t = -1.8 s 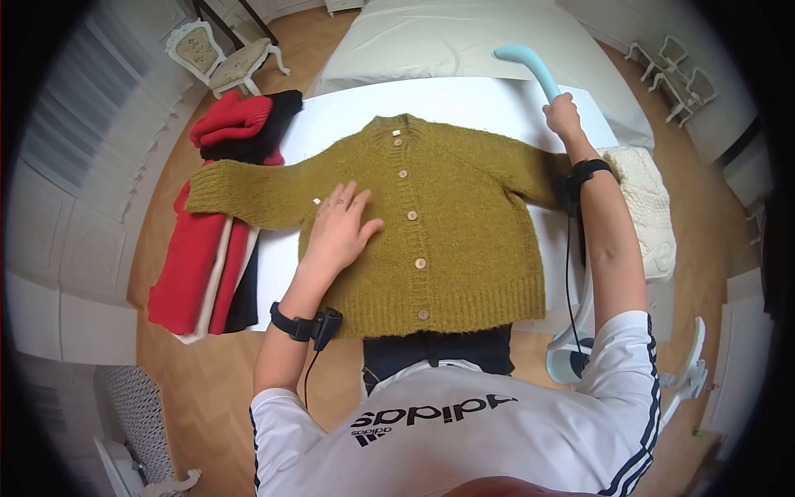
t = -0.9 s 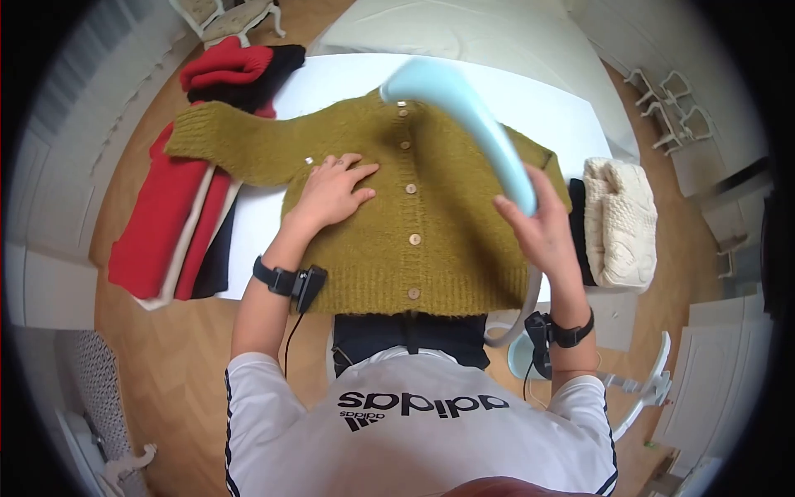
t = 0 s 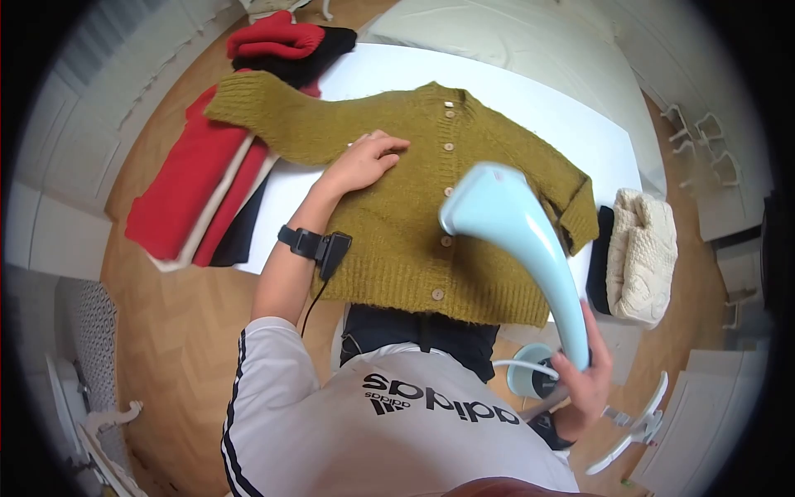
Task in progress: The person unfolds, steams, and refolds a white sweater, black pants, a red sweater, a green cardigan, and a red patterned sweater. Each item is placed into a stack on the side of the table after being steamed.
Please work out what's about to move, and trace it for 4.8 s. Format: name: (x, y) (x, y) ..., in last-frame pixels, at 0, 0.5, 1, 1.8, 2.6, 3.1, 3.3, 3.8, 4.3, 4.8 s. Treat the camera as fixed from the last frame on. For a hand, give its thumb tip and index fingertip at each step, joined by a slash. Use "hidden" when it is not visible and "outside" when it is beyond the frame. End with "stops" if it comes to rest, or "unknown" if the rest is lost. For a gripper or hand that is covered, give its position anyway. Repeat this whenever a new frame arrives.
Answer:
olive green knit cardigan: (432, 199) (432, 199) (432, 199) (432, 199) (460, 205) (505, 212) stops
light blue garment steamer wand: (532, 239) (433, 226) (530, 230) (583, 235) (562, 218) (470, 185) (437, 178) (553, 232) (449, 190) (570, 222)
left hand: (395, 160)/(402, 143) (319, 199)/(324, 193) (322, 199)/(324, 195) (308, 174)/(298, 170) (434, 170)/(421, 135) (351, 163)/(350, 144) (347, 167)/(346, 149) stops
right hand: (556, 357)/(579, 307) (480, 303)/(490, 249) (552, 335)/(575, 290) (579, 334)/(605, 300) (563, 319)/(588, 285) (505, 278)/(525, 228) (474, 250)/(483, 200) (564, 327)/(585, 285) (485, 267)/(501, 222) (573, 322)/(592, 288)

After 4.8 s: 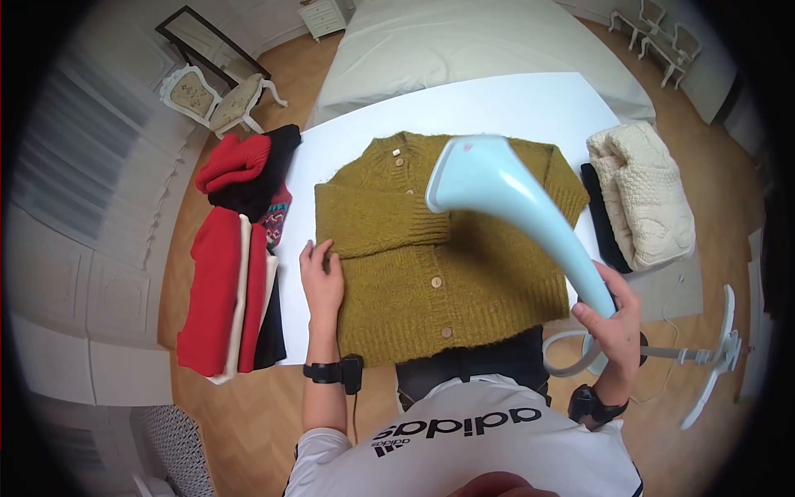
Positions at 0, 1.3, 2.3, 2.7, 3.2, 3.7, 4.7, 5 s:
light blue garment steamer wand: (532, 214) (524, 193) (501, 197) (462, 202) (550, 73) (515, 77) (525, 87) (525, 87)
left hand: (332, 257)/(325, 241) (331, 186)/(322, 182) (357, 193)/(361, 195) (353, 194)/(360, 196) (353, 194)/(359, 195) (353, 195)/(359, 196) (352, 194)/(357, 194) (357, 288)/(348, 278)
right hand: (574, 311)/(585, 265) (563, 282)/(572, 246) (555, 286)/(569, 235) (520, 274)/(529, 227) (592, 186)/(600, 170) (525, 102)/(537, 113) (550, 201)/(556, 172) (562, 314)/(546, 286)

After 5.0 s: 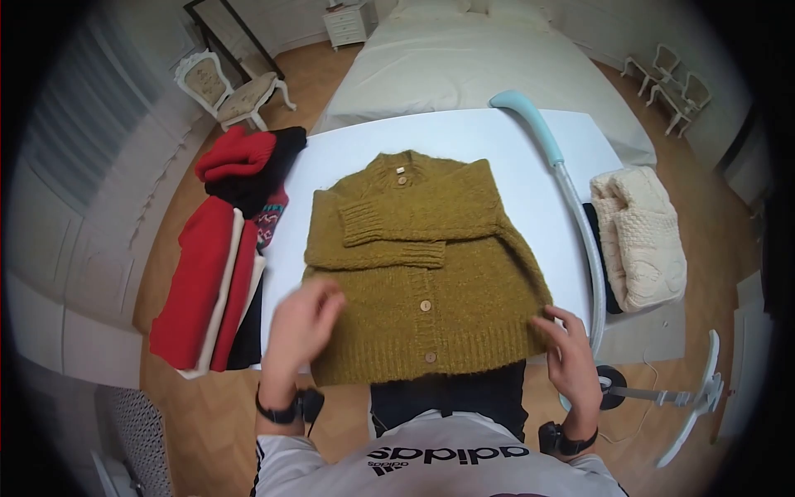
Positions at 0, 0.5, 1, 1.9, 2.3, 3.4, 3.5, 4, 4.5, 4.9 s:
olive green knit cardigan: (420, 267) (417, 283) (424, 261) (369, 258) (381, 256) (696, 223) (674, 236) (668, 225) stops
left hand: (346, 301)/(337, 290) (319, 386)/(334, 364) (333, 245)/(320, 217) (413, 329)/(412, 313) (353, 292)/(318, 270) (689, 164)/(684, 122) (672, 175)/(669, 146) (650, 125)/(635, 117) (247, 305)/(232, 292) (217, 293)/(189, 277)
right hand: (550, 348)/(537, 320) (562, 358)/(552, 344) (545, 207)/(577, 182) (382, 269)/(391, 240) (388, 297)/(385, 264) (710, 277)/(706, 254) (693, 274)/(685, 264) (719, 268)/(728, 257) (534, 269)/(531, 252) (476, 283)/(475, 271)

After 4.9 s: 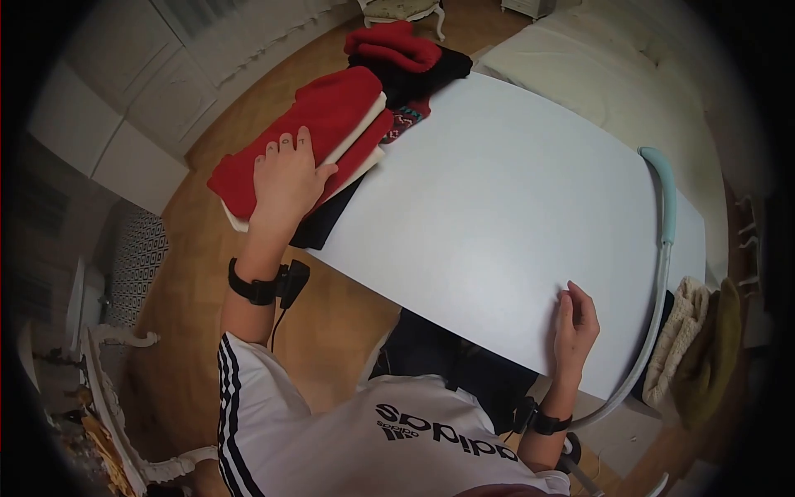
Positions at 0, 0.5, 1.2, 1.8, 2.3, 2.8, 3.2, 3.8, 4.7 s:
light blue garment steamer wand: (667, 186) (667, 186) (667, 186) (667, 186) (667, 186) (667, 186) (667, 186) (673, 195) (720, 163)
red crew-neck sweater: (298, 134) (278, 77) (552, 311) (579, 286) (542, 272) (517, 274) (527, 269) stops
left hand: (324, 160)/(300, 129) (251, 40)/(246, 24) (545, 247)/(552, 255) (535, 248)/(544, 209) (501, 222)/(498, 192) (468, 252)/(477, 215) (502, 226)/(519, 217) (505, 217)/(512, 194) (527, 244)/(533, 208)
right hand: (569, 296)/(571, 285) (572, 300)/(571, 290) (611, 310)/(592, 281) (635, 292)/(627, 267) (609, 325)/(642, 321) (563, 329)/(570, 318) (639, 278)/(636, 268) (653, 250)/(661, 241) (707, 200)/(712, 219)

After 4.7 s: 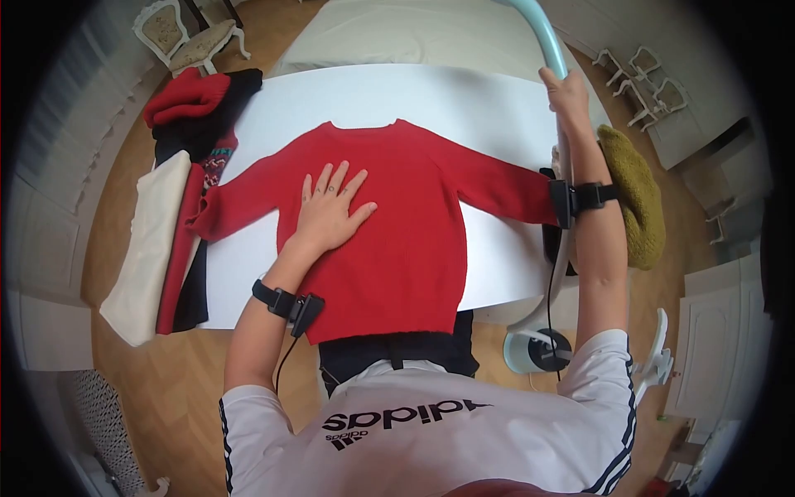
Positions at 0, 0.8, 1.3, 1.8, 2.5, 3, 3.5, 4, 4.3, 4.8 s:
light blue garment steamer wand: (544, 31) (472, 177) (557, 203) (416, 181) (396, 245) (389, 261) (471, 249) (461, 240) (482, 227) (458, 175)
red crew-neck sweater: (379, 230) (379, 230) (372, 207) (357, 211) (350, 191) (350, 191) (350, 191) (365, 191) (372, 202) (346, 197)
left hand: (370, 207)/(360, 173) (379, 158)/(366, 138) (345, 142)/(341, 123) (306, 144)/(317, 133) (273, 147)/(283, 136) (280, 167)/(278, 154) (275, 168)/(262, 163) (227, 193)/(233, 217) (308, 112)/(297, 139) (319, 159)/(318, 140)
right hand: (539, 69)/(555, 84) (504, 240)/(521, 205) (564, 279)/(585, 253) (445, 245)/(459, 206) (453, 314)/(463, 266) (448, 316)/(448, 270) (520, 326)/(533, 282) (509, 315)/(523, 271) (525, 314)/(543, 273) (496, 269)/(515, 227)

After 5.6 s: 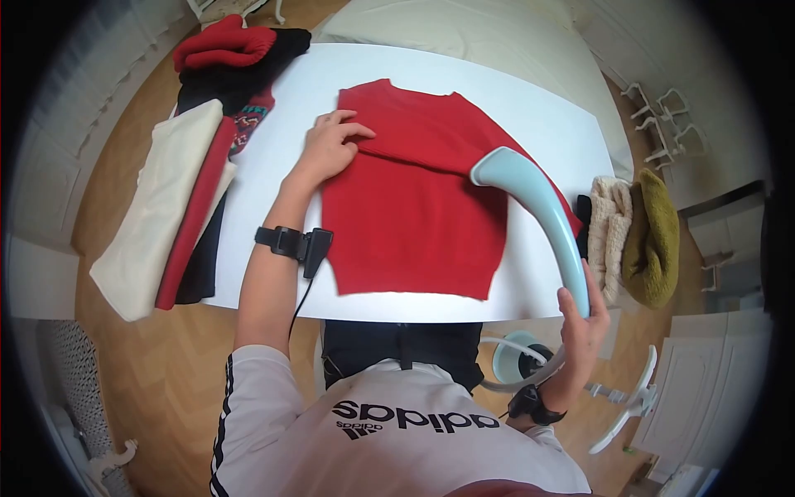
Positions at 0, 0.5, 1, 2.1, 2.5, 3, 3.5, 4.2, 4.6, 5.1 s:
light blue garment steamer wand: (549, 211) (620, 216) (622, 217) (475, 202) (557, 197) (543, 89) (513, 80) (528, 94) stops
red crew-neck sweater: (415, 193) (415, 193) (413, 184) (400, 190) (400, 190) (400, 190) (400, 190) (400, 190) (406, 217) (430, 213)
left hand: (352, 147)/(369, 130) (489, 179)/(490, 171) (499, 108)/(493, 110) (345, 125)/(322, 117) (343, 122)/(321, 116) (340, 123)/(320, 117) (341, 122)/(321, 117) (346, 152)/(320, 118) (346, 340)/(360, 280) (305, 172)/(298, 144)
right hand: (561, 289)/(581, 264) (601, 300)/(622, 283) (598, 311)/(618, 293) (514, 281)/(530, 241) (581, 296)/(596, 254) (545, 119)/(549, 126) (511, 117)/(528, 123) (496, 225)/(480, 197) (493, 289)/(491, 277) (536, 212)/(536, 199)

